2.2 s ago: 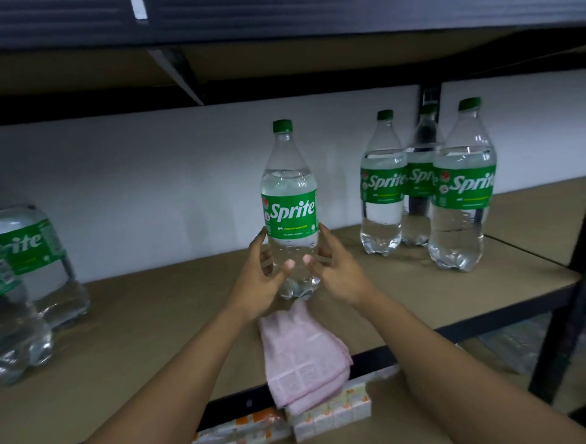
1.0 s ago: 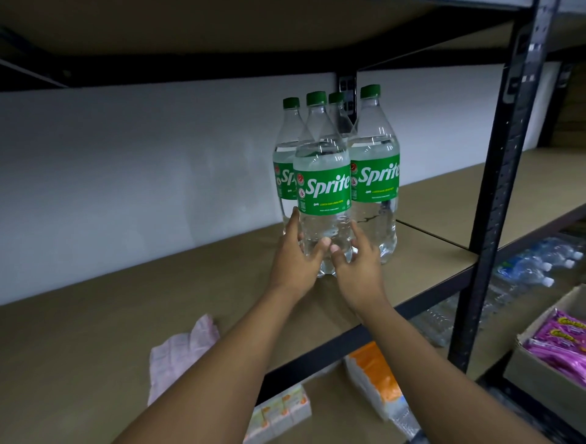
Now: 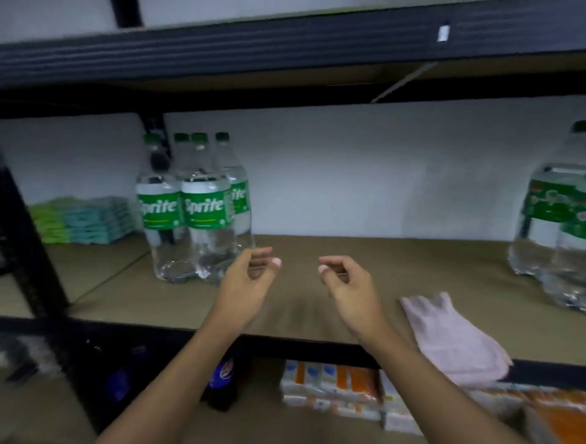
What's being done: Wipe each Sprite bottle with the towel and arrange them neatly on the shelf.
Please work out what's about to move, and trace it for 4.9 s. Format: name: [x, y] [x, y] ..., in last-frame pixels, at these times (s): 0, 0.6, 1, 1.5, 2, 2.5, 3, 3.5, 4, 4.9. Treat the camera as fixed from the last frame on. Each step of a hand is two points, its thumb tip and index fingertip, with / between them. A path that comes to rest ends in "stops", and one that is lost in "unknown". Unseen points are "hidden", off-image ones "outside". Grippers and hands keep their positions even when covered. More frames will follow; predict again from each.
Sprite bottle with green cap: [207, 209] [213, 211] [231, 214] [306, 224] [361, 231] [359, 229] [361, 233] [367, 232] stops
pink towel: [455, 341] [455, 341] [455, 341] [455, 341] [455, 341] [453, 345] [407, 235] [379, 254] [387, 276] [392, 261]
left hand: [277, 261]/[274, 252] [208, 248]/[187, 230] [217, 240]/[199, 228] [304, 261]/[281, 237] [357, 282]/[327, 245] [356, 285]/[330, 249] [347, 228]/[325, 207] [362, 225]/[353, 217] [365, 237]/[355, 220] [362, 216]/[350, 222]
right hand: [321, 269]/[317, 263] [211, 246]/[221, 223] [230, 250]/[242, 228] [310, 267]/[332, 237] [371, 285]/[386, 249] [408, 309]/[404, 304] [413, 190]/[409, 166] [377, 244]/[391, 203] [384, 266]/[406, 230] [409, 223]/[415, 192]

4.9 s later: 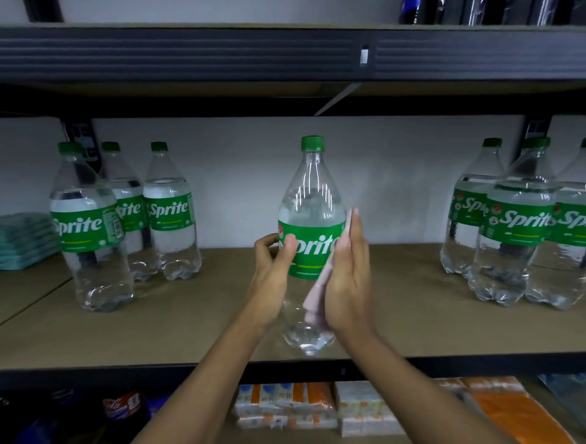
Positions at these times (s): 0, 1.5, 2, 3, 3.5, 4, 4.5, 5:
pink towel: [328, 275] [321, 236] [325, 304] [315, 225] [316, 248] [315, 301] [317, 290] [316, 227]
left hand: [299, 231]/[291, 236] [304, 226]/[288, 231] [289, 235]/[288, 241] [305, 235]/[293, 230] [289, 233]/[292, 234] [301, 235]/[279, 225] [303, 235]/[283, 226] [301, 235]/[286, 232]
right hand: [344, 235]/[349, 205] [333, 197]/[336, 167] [339, 274]/[343, 241] [330, 187]/[327, 161] [333, 207]/[336, 177] [327, 278]/[341, 243] [329, 264]/[342, 228] [331, 190]/[327, 163]

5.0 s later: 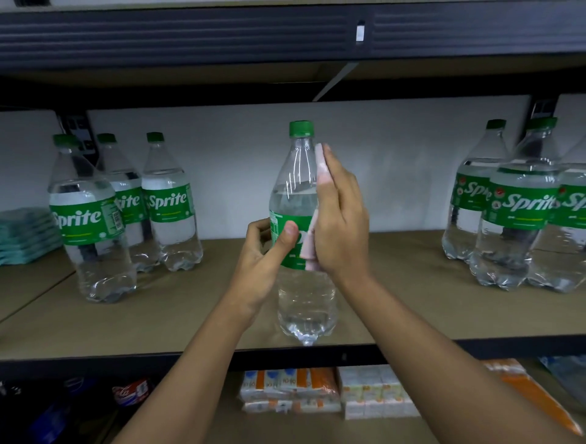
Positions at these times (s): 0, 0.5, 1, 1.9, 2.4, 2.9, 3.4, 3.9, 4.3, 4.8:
pink towel: [315, 215] [325, 252] [327, 288] [325, 254] [320, 304] [320, 267] [315, 182] [304, 178] [316, 225] [341, 300]
left hand: [299, 222]/[285, 220] [301, 228]/[285, 215] [297, 223]/[294, 221] [312, 227]/[286, 218] [293, 229]/[284, 216] [281, 211]/[280, 192] [290, 210]/[288, 198] [290, 218]/[280, 198] [288, 216]/[281, 198] [294, 255]/[281, 227]
right hand: [329, 176]/[325, 148] [337, 221]/[343, 187] [339, 261]/[351, 227] [339, 224]/[348, 188] [333, 274]/[344, 242] [333, 242]/[341, 209] [327, 138]/[335, 104] [294, 118]/[275, 119] [331, 184]/[326, 157] [355, 255]/[334, 251]

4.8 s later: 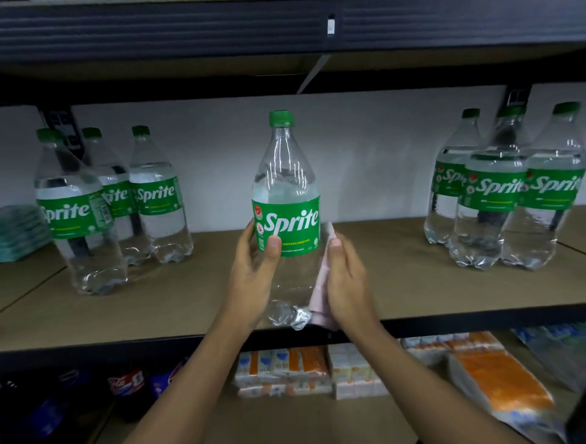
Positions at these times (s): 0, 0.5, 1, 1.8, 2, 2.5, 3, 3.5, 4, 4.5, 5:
Sprite bottle with green cap: [287, 224] [287, 224] [285, 225] [312, 195] [344, 189] [413, 183] stops
pink towel: [322, 279] [380, 312] stops
left hand: [277, 238]/[265, 214] [277, 243]/[266, 217] [283, 283]/[249, 235] [309, 241]/[294, 212] [338, 231]/[321, 205] [406, 221]/[386, 198] [406, 216]/[389, 197] [397, 222]/[384, 204] [271, 232]/[269, 227] [162, 238]/[150, 232] [164, 236]/[145, 223]
right hand: [336, 239]/[317, 235] [347, 286]/[349, 278] [306, 276]/[320, 236] [319, 243]/[334, 211] [348, 236]/[363, 207] [415, 231]/[426, 211] [416, 225]/[430, 209] [417, 229]/[425, 217] [303, 227]/[302, 214] [178, 247]/[179, 238] [171, 241]/[184, 216]

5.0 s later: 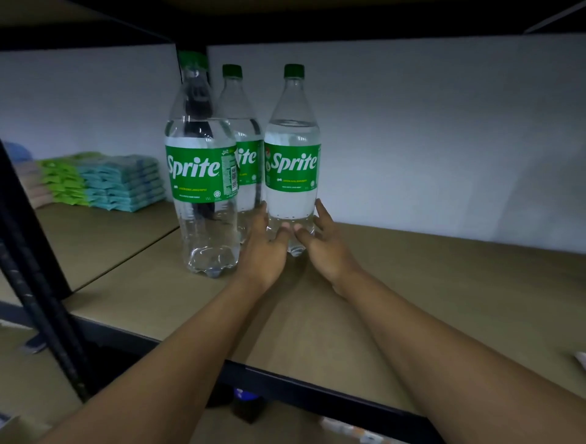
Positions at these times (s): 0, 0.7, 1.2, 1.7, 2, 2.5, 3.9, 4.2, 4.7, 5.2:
Sprite bottle with green cap: [292, 166] [471, 218] outside outside outside outside outside outside outside outside
pink towel: [580, 360] [580, 360] [580, 360] [564, 401] [562, 396] [476, 206] [486, 241] [475, 303] [473, 297] [485, 216]
left hand: [289, 219]/[266, 197] [444, 299]/[398, 248] outside/[504, 292] [581, 357]/[495, 285] outside/[488, 280] outside/[551, 186] outside/[561, 216] outside outside/[572, 224] outside
right hand: [295, 227]/[312, 197] [469, 308]/[495, 263] outside outside outside outside outside outside outside outside

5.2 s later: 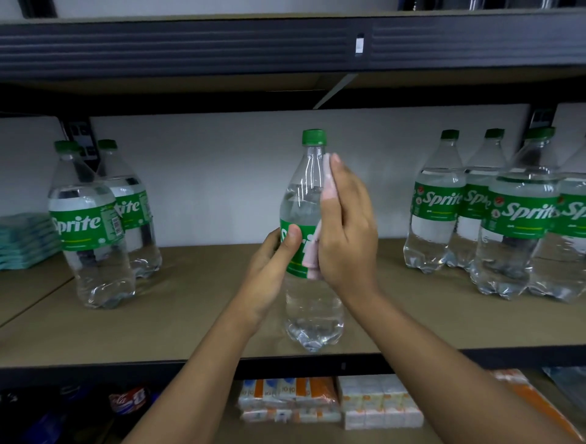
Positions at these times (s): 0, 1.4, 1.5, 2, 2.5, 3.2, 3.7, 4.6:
pink towel: [320, 224] [319, 228] [322, 257] [316, 220] [319, 294] [318, 289] [315, 293] [318, 295]
left hand: [301, 221]/[308, 230] [301, 233]/[296, 234] [306, 233]/[298, 235] [280, 219]/[313, 231] [299, 223]/[296, 236] [281, 211]/[295, 228] [307, 222]/[304, 237] [282, 216]/[297, 232]
right hand: [334, 190]/[336, 159] [334, 190]/[335, 159] [337, 234]/[347, 199] [328, 173]/[327, 144] [335, 265]/[351, 228] [331, 260]/[348, 222] [327, 270]/[344, 232] [332, 266]/[347, 227]

